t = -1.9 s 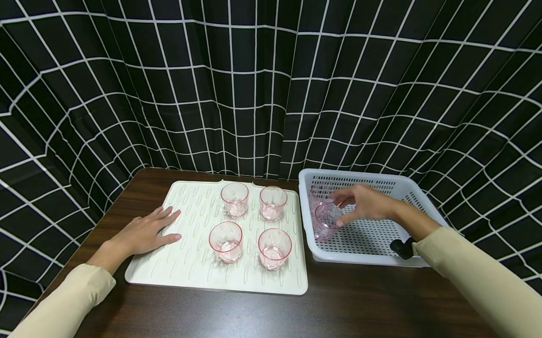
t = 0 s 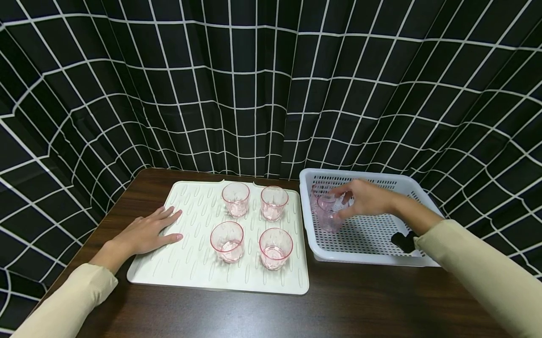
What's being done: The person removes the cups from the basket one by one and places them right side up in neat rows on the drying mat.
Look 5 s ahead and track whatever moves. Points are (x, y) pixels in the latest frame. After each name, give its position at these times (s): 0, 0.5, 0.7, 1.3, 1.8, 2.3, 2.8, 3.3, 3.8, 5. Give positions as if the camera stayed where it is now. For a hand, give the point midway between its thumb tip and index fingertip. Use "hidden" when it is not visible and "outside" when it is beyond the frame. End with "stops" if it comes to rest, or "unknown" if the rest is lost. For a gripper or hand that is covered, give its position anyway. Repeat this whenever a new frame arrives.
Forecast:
clear pink plastic cup: (329, 212) (326, 194) (322, 190) (295, 180) (260, 182) (220, 195) (193, 218) (186, 238) stops
right hand: (337, 206) (334, 187) (330, 181) (303, 172) (266, 176) (225, 190) (197, 213) (189, 231) (191, 231) (321, 182)

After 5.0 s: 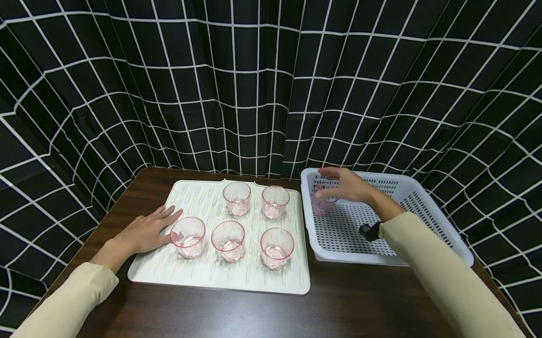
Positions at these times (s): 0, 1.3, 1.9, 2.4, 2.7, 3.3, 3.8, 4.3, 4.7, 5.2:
clear pink plastic cup: (324, 198) (324, 189) (317, 165) (286, 156) (261, 156) (223, 166) (206, 181) (201, 195) (201, 198) (201, 199)
right hand: (322, 182) (332, 179) (327, 154) (295, 146) (270, 147) (230, 158) (211, 175) (206, 188) (205, 191) (209, 189)

